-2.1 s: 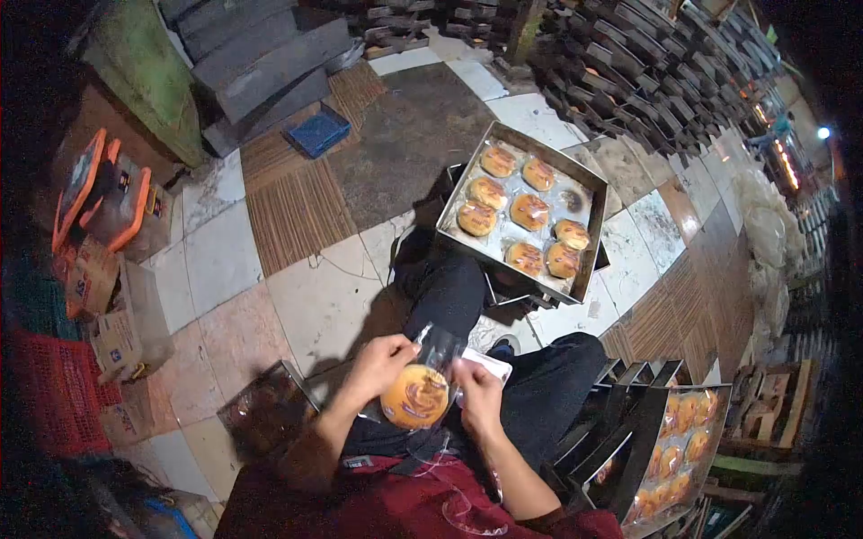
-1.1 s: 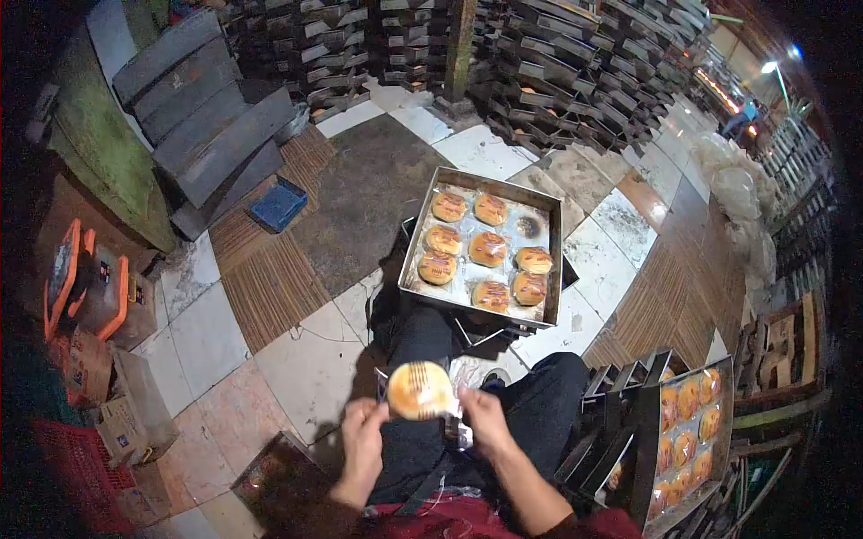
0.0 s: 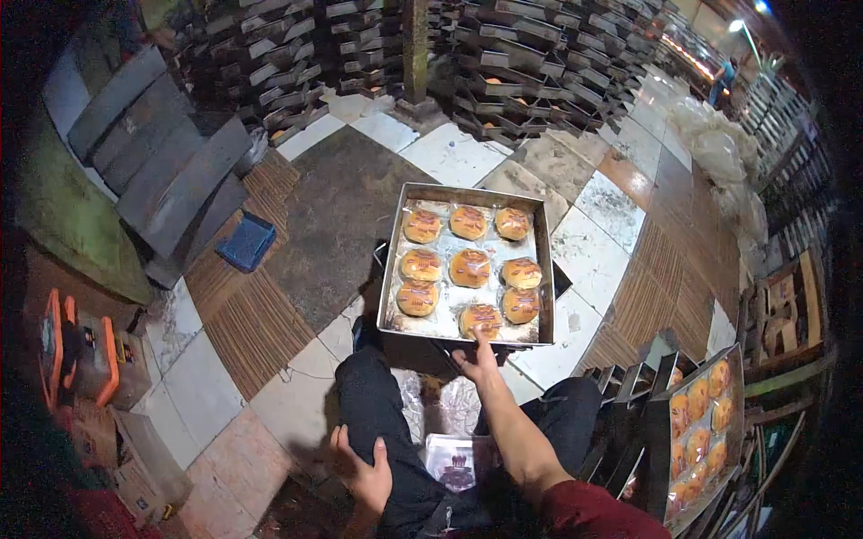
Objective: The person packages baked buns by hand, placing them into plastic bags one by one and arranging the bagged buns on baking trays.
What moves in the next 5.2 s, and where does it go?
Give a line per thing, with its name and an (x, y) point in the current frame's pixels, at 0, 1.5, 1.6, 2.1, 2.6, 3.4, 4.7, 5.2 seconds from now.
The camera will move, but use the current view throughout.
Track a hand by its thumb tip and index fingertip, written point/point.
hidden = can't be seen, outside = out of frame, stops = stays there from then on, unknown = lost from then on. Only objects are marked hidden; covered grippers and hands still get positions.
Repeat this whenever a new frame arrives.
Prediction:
metal baking tray of bagged buns: (467, 265) (717, 452) (715, 455) (713, 454) (718, 438) stops
clear printed plastic bag: hidden hidden hidden hidden hidden hidden (446, 398) (433, 333)
left hand: (380, 446)/(343, 430) outside outside outside outside outside/(280, 520) (431, 393)/(444, 359) (395, 341)/(393, 318)
right hand: (474, 329)/(467, 334) (701, 519)/(699, 502) (702, 520)/(699, 505) (702, 525)/(693, 516) (487, 493)/(494, 479) (460, 480)/(453, 465) (482, 414)/(466, 387) (475, 307)/(468, 312)

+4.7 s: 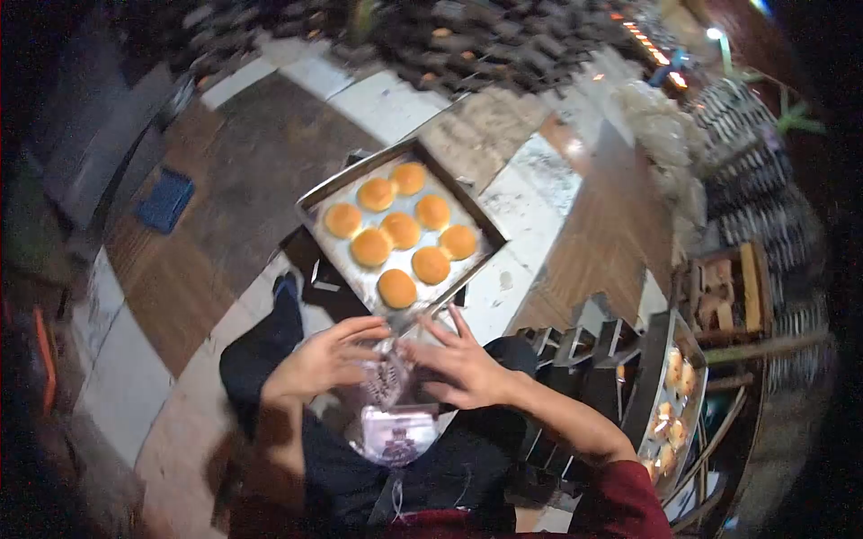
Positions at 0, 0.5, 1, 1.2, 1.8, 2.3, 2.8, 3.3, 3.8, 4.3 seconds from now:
round golden bun: (396, 288) (396, 288) (393, 285) (388, 289) (446, 310) (391, 462) (353, 388) (309, 420) (307, 407) (313, 403)
clear printed plastic bag: (387, 373) (377, 304) (323, 280) (329, 267) (404, 332) (386, 429) (363, 394) (329, 402) (324, 394) (328, 394)
left hand: (370, 369)/(381, 327) (323, 306)/(319, 279) (296, 275)/(303, 289) (300, 271)/(309, 281) (383, 344)/(380, 320) (360, 436)/(326, 367) (305, 387)/(364, 371) (240, 462)/(289, 392) (250, 452)/(286, 378) (255, 435)/(301, 380)
right hand: (429, 389)/(408, 359) (414, 265)/(405, 271) (388, 269)/(397, 255) (383, 292)/(388, 277) (449, 312)/(454, 285) outside/(403, 473) (404, 473)/(397, 464) (408, 488)/(409, 477) (430, 478)/(432, 463) (412, 493)/(412, 483)

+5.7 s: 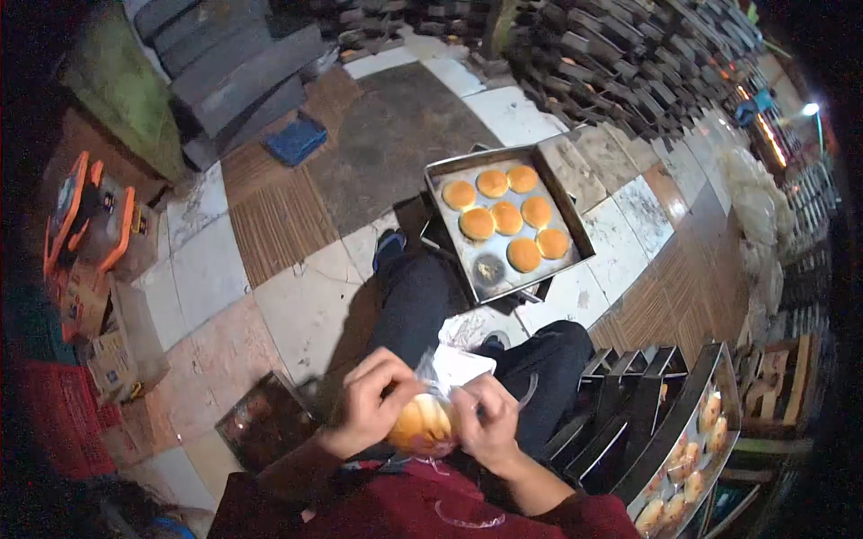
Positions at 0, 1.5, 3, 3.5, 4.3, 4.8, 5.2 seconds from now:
round golden bun: (421, 423) (494, 271) stops
round golden bun: (525, 255) (525, 255) (525, 255) (525, 255) (540, 228) (477, 322) (567, 356)
clear printed plastic bag: (425, 411) (494, 271) stops
clear printed plastic bag: hidden hidden (455, 308) (459, 216) (498, 250) (467, 306) (562, 360)
left hand: (418, 381)/(406, 386) (406, 355)/(411, 349) (408, 275)/(445, 288) (437, 225)/(444, 240) (475, 244)/(474, 251) (453, 268)/(440, 248) (492, 402)/(500, 339)
right hand: (453, 392)/(461, 394) (450, 397)/(447, 378) (514, 326)/(497, 309) (537, 232)/(539, 233) (559, 224)/(554, 215) (471, 365)/(497, 329) (573, 447)/(546, 368)

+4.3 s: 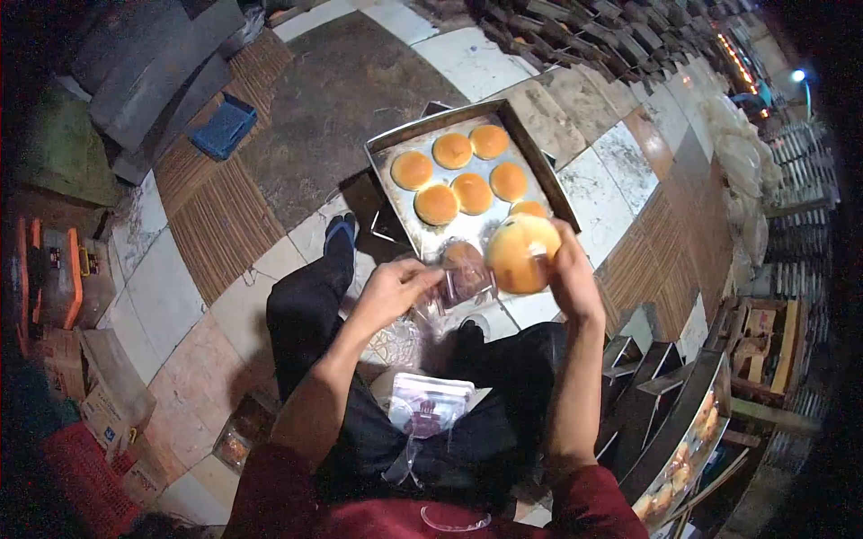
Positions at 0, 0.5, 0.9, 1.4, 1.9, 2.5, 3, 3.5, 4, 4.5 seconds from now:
round golden bun: (523, 253) (434, 415) (542, 450) (403, 339) (378, 352) (367, 333) (499, 410) (428, 435) (387, 404) (392, 415)
clear printed plastic bag: (465, 280) (412, 335) (520, 372) (409, 291) (393, 294) (387, 294) (499, 390) (436, 424) (395, 391) (398, 405)
left hand: (434, 274)/(433, 279) (397, 385)/(381, 322) (463, 523)/(470, 451) (326, 369)/(400, 337) (271, 412)/(350, 375) (256, 419)/(314, 367) outside (388, 502)/(372, 486) (324, 421)/(308, 407) (325, 480)/(312, 486)
right hand: (549, 244)/(540, 220) (439, 468)/(466, 429) outside/(524, 504) (401, 536)/(394, 537) (433, 482)/(447, 476) (431, 474)/(443, 472) (527, 497)/(500, 389) (451, 428)/(423, 438) (411, 412)/(404, 415) (416, 475)/(415, 473)

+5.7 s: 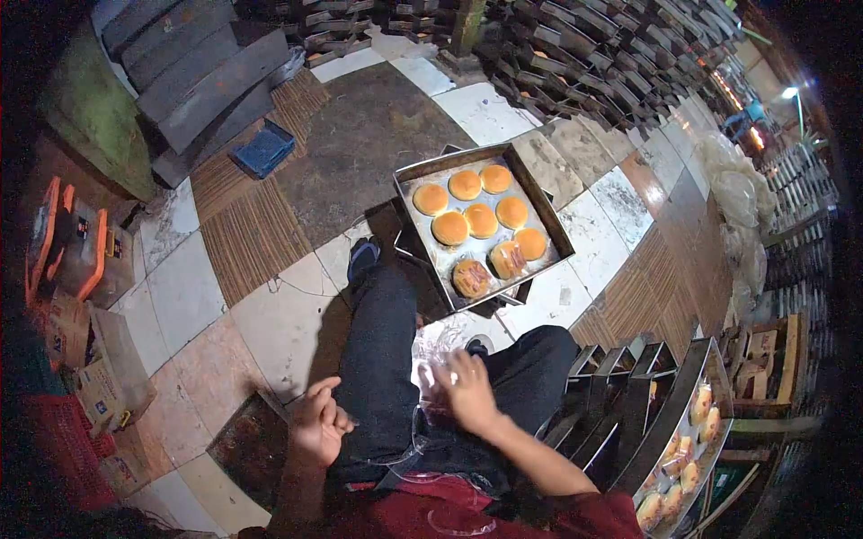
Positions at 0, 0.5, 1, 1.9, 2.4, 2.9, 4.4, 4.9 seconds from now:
round golden bun: (530, 244) (530, 244) (530, 244) (525, 239) (538, 242) (506, 306) (397, 287) (420, 283)
clear printed plastic bag: hidden hidden (433, 365) (433, 269) (439, 293) (455, 324) (409, 289) (424, 284)
left hand: (317, 395)/(333, 381) (376, 388)/(386, 377) (386, 384)/(409, 395) (400, 234)/(402, 244) (409, 233)/(409, 240) (427, 289)/(428, 277) (300, 290)/(354, 240) (366, 291)/(431, 287)
right hand: (452, 385)/(440, 362) (428, 419)/(426, 406) (449, 371)/(460, 368) (533, 226)/(540, 234) (545, 226)/(544, 233) (515, 307)/(508, 283) (439, 407)/(443, 390) (476, 445)/(518, 349)

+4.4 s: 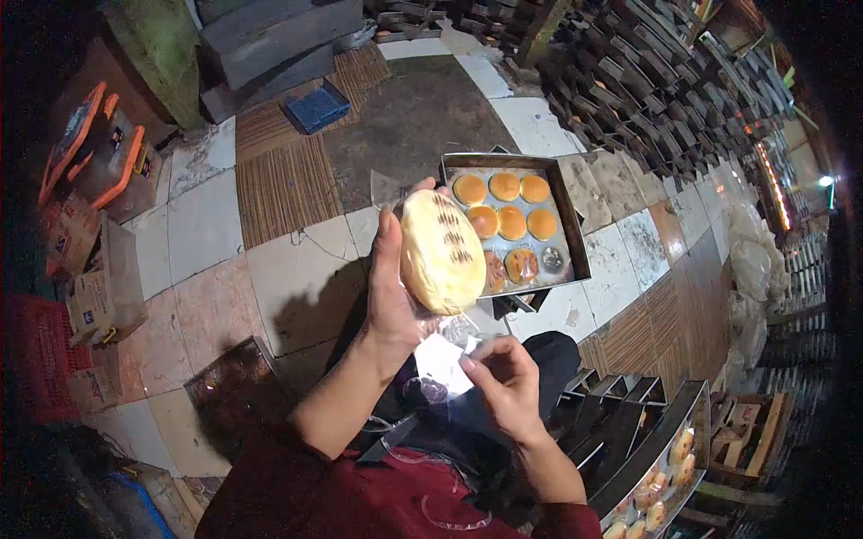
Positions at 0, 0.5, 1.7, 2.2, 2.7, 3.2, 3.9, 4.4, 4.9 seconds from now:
round golden bun: (441, 252) (457, 258) (406, 357) (397, 338) (557, 258) stops
clear printed plastic bag: (440, 265) (454, 265) (408, 341) (395, 338) (557, 258) stops
clear printed plastic bag: hidden hidden hidden hidden hidden (446, 365) (438, 309) (413, 175) (468, 191)
left hand: (380, 210)/(435, 184) (429, 236)/(485, 251) (405, 284)/(396, 277) (364, 327)/(377, 319) (332, 330)/(349, 372) (417, 358)/(428, 366) (378, 263)/(411, 264) (402, 199)/(401, 215) (432, 187)/(435, 189)
right hand: (464, 369)/(472, 353) (495, 412)/(551, 327) (462, 307)/(468, 321) (416, 350)/(437, 310) (458, 366)/(459, 341) (433, 394)/(444, 387) (508, 356)/(508, 348) (558, 149)/(560, 143) (472, 226)/(483, 216)

